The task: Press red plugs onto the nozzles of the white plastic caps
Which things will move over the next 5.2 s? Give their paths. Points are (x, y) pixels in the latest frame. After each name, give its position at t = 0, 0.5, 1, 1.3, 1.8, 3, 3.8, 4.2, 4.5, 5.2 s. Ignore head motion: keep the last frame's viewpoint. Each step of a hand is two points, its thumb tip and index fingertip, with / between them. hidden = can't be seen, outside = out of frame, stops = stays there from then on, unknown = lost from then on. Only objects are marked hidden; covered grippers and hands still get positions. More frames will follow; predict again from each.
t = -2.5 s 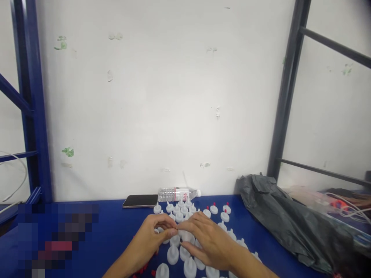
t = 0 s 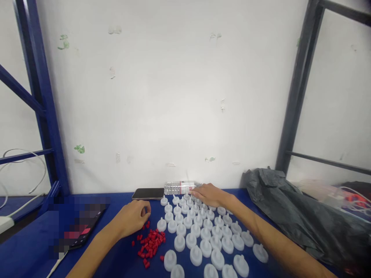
white plastic nozzle cap: hidden hidden hidden (197, 191) (193, 213) (193, 218) (190, 216) (192, 218) (192, 220) (201, 210)
small red plug: hidden hidden hidden hidden hidden (185, 216) (184, 215) (185, 218) (186, 220) (194, 206)
left hand: (147, 214)/(148, 217) (149, 219)/(148, 222) (149, 218)/(148, 221) (151, 206)/(153, 209) (175, 212)/(178, 212) (181, 215)/(185, 219) (179, 217)/(185, 219) (177, 219)/(183, 224) (177, 219)/(181, 228) (177, 211)/(181, 214)
right hand: (192, 199)/(193, 194) (197, 201)/(200, 199) (192, 203)/(194, 200) (198, 195)/(196, 192) (198, 220)/(190, 213) (208, 227)/(187, 225) (203, 222)/(188, 224) (202, 225)/(190, 227) (203, 225)/(191, 229) (202, 217)/(194, 213)

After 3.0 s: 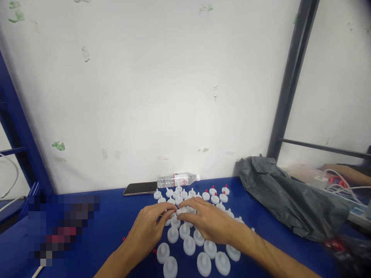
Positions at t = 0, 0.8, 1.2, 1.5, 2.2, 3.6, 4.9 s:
white plastic nozzle cap: (184, 212) (180, 210) (182, 212) (181, 214) (192, 203) (217, 189) (217, 189)
small red plug: (175, 211) (174, 210) (175, 212) (175, 215) (184, 200) hidden (218, 185)
small red plug: hidden hidden hidden hidden hidden (140, 221) (175, 212)
left hand: (172, 209)/(177, 213) (170, 211)/(177, 213) (168, 213)/(175, 217) (168, 213)/(173, 222) (167, 206)/(172, 207) (138, 222)/(133, 224) (175, 212)/(172, 214)
right hand: (200, 219)/(178, 218) (195, 215)/(179, 218) (194, 218)/(181, 221) (195, 218)/(182, 223) (194, 210)/(185, 206) (211, 183)/(212, 183) (186, 226)/(177, 215)

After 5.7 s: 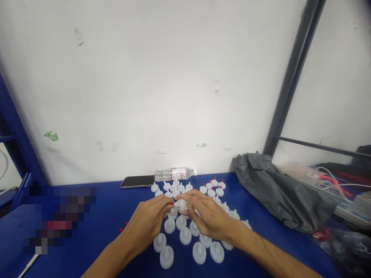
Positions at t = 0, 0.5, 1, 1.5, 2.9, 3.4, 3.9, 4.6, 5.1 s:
white plastic nozzle cap: (181, 205) (184, 203) (211, 176) (204, 181) hidden (201, 183) stops
small red plug: (173, 205) (175, 201) (204, 169) hidden hidden (202, 179) stops
white plastic nozzle cap: hidden hidden hidden hidden (195, 182) (185, 205) (185, 208) (181, 208) (180, 207)
left hand: (169, 204)/(174, 210) (166, 200)/(169, 202) (137, 200)/(132, 205) (137, 207)/(129, 214) (146, 193)/(145, 198) (168, 202)/(172, 202) (172, 208)/(180, 210) (169, 207)/(176, 207) (165, 207)/(174, 209)
right hand: (187, 212)/(180, 209) (190, 210)/(179, 209) (208, 176)/(202, 170) (205, 184)/(200, 179) (194, 186)/(188, 181) (183, 212)/(178, 206) (182, 216)/(181, 211) (188, 212)/(183, 217) (183, 212)/(182, 213)

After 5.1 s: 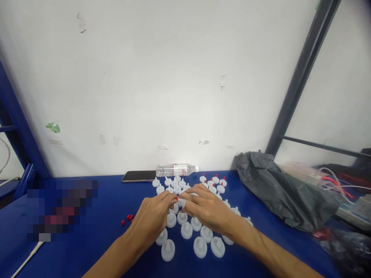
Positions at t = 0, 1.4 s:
white plastic nozzle cap: (182, 202) (215, 172)
small red plug: (176, 199) (207, 165)
left hand: (167, 202)/(175, 203) (162, 190)/(164, 196)
right hand: (185, 207)/(184, 208) (213, 172)/(204, 167)

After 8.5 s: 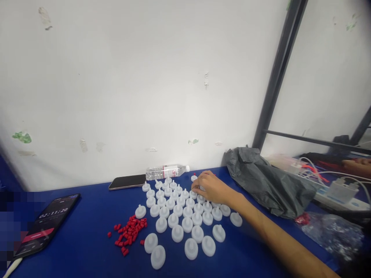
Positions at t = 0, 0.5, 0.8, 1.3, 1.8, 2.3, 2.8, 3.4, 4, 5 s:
white plastic nozzle cap: hidden (193, 186) (193, 183) (194, 191) (193, 197) (185, 206) (174, 211) (170, 207) (168, 221) (193, 186)
small red plug: hidden hidden hidden hidden hidden hidden hidden (163, 210) (162, 216) (190, 178)
right hand: (193, 190)/(193, 192) (194, 182)/(193, 183) (194, 183)/(193, 182) (187, 191)/(190, 187) (183, 202)/(190, 199) (177, 216)/(183, 204) (173, 219)/(172, 213) (174, 217)/(170, 213) (171, 231)/(165, 224) (193, 179)/(193, 178)

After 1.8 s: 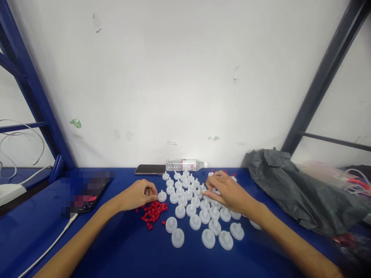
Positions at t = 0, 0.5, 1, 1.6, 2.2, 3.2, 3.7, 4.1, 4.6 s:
white plastic nozzle cap: (213, 191) (206, 197) (195, 200) (192, 196) (192, 207) (213, 181) (210, 186) (212, 187) hidden
small red plug: hidden hidden hidden (185, 197) (184, 202) (210, 173) (209, 180) (211, 181) hidden
white plastic nozzle cap: (162, 196) (162, 196) (162, 196) (162, 196) (162, 196) (162, 196) (162, 196) (162, 196) (187, 200)
left hand: (159, 197)/(156, 199) (159, 184)/(158, 186) (181, 199)/(187, 197) (182, 199)/(186, 197) (180, 208)/(180, 219) (158, 184)/(154, 193) (156, 189)/(154, 194) (162, 190)/(163, 189) (182, 197)/(181, 199)
right hand: (203, 193)/(210, 192) (197, 205)/(203, 196) (193, 207)/(192, 202) (195, 206)/(192, 201) (194, 216)/(190, 209) (213, 174)/(213, 173) (210, 183)/(210, 184) (212, 178)/(210, 179) (193, 207)/(191, 184)

